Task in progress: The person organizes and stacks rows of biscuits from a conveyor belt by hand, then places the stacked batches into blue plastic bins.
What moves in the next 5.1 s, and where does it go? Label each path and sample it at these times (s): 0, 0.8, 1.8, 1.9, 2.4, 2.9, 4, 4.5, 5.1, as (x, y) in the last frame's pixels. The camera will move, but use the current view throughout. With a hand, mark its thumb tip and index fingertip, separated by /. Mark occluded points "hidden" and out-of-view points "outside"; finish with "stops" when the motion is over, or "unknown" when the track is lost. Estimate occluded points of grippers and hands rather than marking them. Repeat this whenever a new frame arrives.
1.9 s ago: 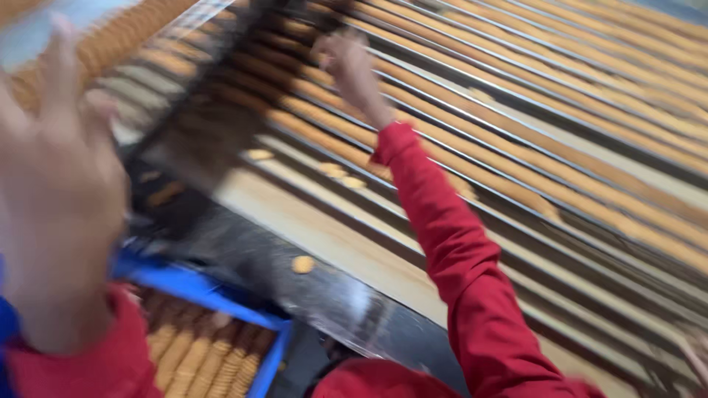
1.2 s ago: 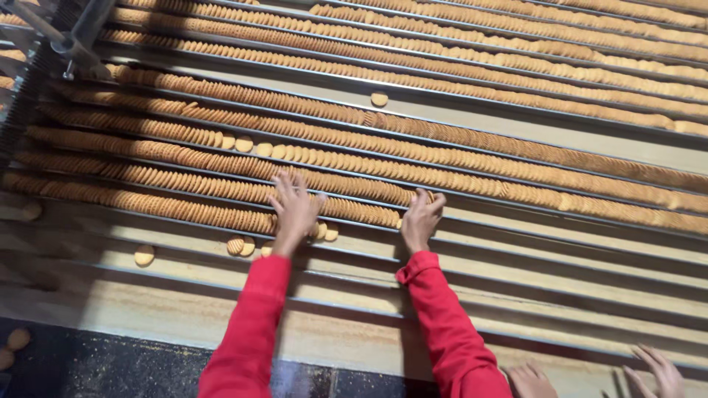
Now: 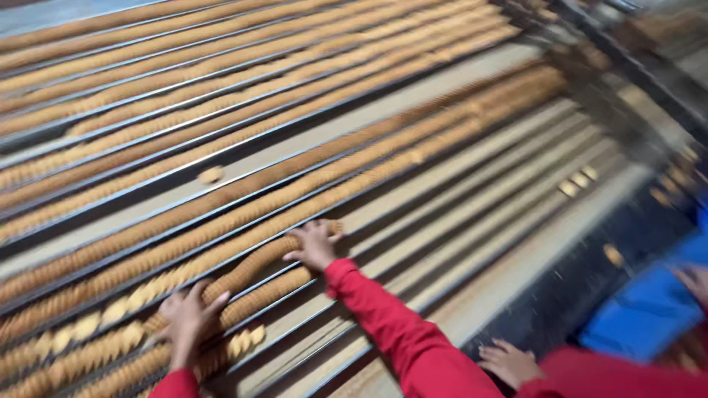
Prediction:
row of round biscuits: (252, 263) (247, 285) hidden hidden hidden hidden hidden hidden hidden
row of round biscuits: hidden hidden hidden hidden (244, 331) (223, 326) outside hidden hidden
left hand: (225, 298)/(206, 287) (209, 328)/(187, 308) unknown
right hand: (285, 259)/(289, 234) (290, 283)/(283, 256) outside outside (342, 269)/(343, 260) (316, 275)/(311, 272) outside unknown

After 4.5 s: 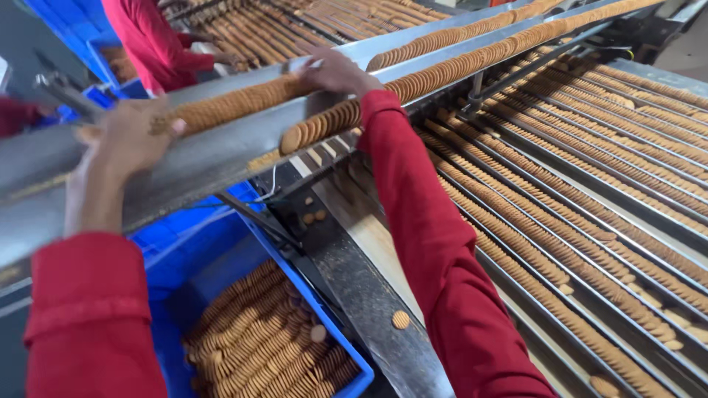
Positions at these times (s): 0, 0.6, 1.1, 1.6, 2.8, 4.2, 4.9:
row of round biscuits: (521, 336) (521, 336) (589, 387) outside (259, 135) hidden hidden
row of round biscuits: hidden (533, 320) (533, 320) (533, 320) hidden (574, 379) (582, 395)
left hand: (189, 127)/(169, 93) (500, 389)/(516, 373) (559, 338)/(532, 311) (595, 396)/(598, 373) (207, 229)/(188, 187) (612, 325)/(578, 300) (632, 386)/(626, 358)
right hand: (306, 67)/(299, 39) (567, 389)/(583, 383) outside outside (353, 155)/(369, 117) outside outside

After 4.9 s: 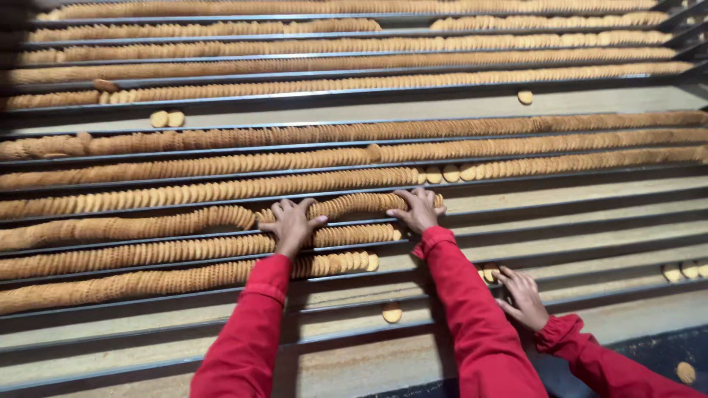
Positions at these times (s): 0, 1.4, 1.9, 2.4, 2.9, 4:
row of round biscuits: (326, 235) (326, 235) (326, 235) (324, 231) (331, 230) outside
right hand: (389, 214)/(397, 194) (68, 325)/(12, 335) (434, 219)/(446, 218) (399, 215)/(400, 206) (364, 236)/(368, 217) outside

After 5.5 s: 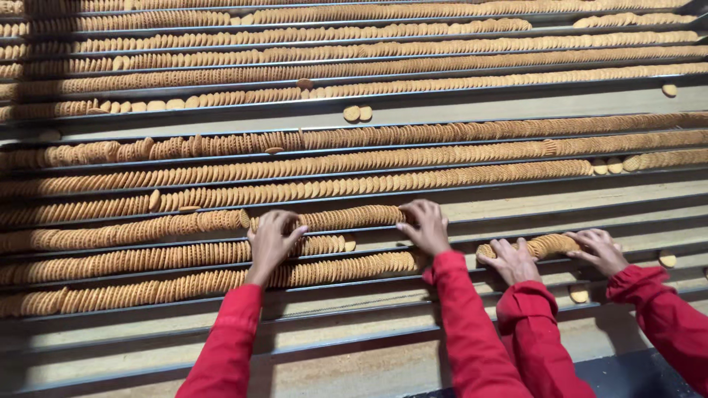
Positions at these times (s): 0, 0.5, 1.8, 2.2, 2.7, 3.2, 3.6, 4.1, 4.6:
row of round biscuits: (343, 218) (352, 205) hidden hidden hidden hidden hidden hidden hidden
row of round biscuits: hidden hidden hidden (317, 221) (343, 214) (339, 219) (330, 219) outside hidden
left hand: (308, 229)/(298, 213) (307, 231)/(295, 207) outside (360, 347)/(347, 313) (290, 204)/(273, 204) (310, 233)/(296, 216) (310, 234)/(296, 212) unknown
right hand: (394, 226)/(400, 204) (381, 222)/(387, 198) (165, 270)/(146, 260) (394, 218)/(402, 205) (413, 202)/(414, 194) (373, 230)/(378, 211) (360, 226)/(369, 203) outside outside

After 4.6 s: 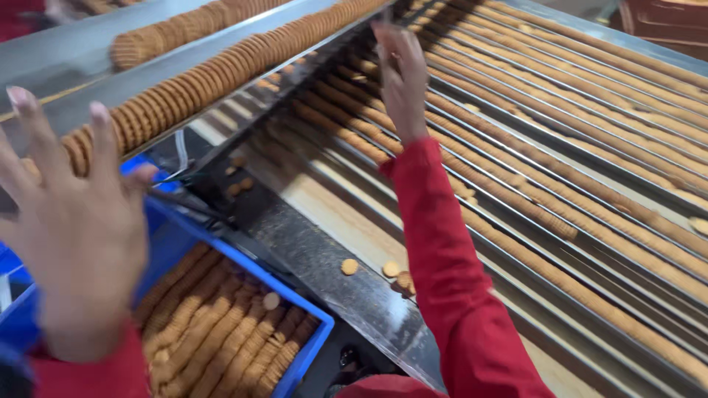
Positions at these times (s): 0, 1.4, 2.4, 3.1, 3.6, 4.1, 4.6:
row of round biscuits: hidden (563, 255) (491, 175) (160, 74) hidden hidden hidden
row of round biscuits: hidden hidden hidden hidden (493, 233) (534, 248) (551, 266)
left hand: (157, 177)/(110, 129) (528, 240)/(533, 222) (438, 188)/(443, 166) (144, 152)/(115, 91) (494, 363)/(502, 335) (509, 206)/(480, 188) (526, 250)/(531, 232)
right hand: (381, 66)/(377, 48) (592, 302)/(620, 284) (536, 196)/(563, 168) (417, 48)/(413, 36) (544, 285)/(551, 276) (615, 305)/(616, 299) (598, 308)/(611, 294)

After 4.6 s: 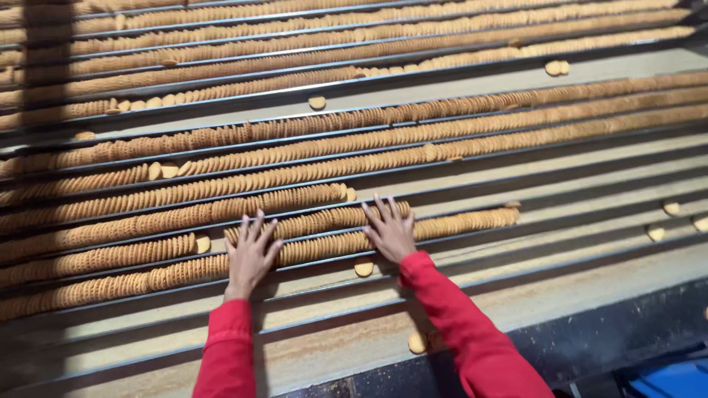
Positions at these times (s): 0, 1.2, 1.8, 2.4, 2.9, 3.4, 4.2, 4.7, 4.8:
row of round biscuits: (319, 222) (214, 333) outside hidden hidden hidden hidden hidden hidden
row of round biscuits: (277, 201) (277, 201) (277, 201) (277, 201) (331, 211) (345, 203) outside hidden hidden
left hand: (282, 242)/(274, 220) (226, 364)/(198, 344) unknown
right hand: (368, 227)/(368, 206) (237, 338)/(232, 311) unknown

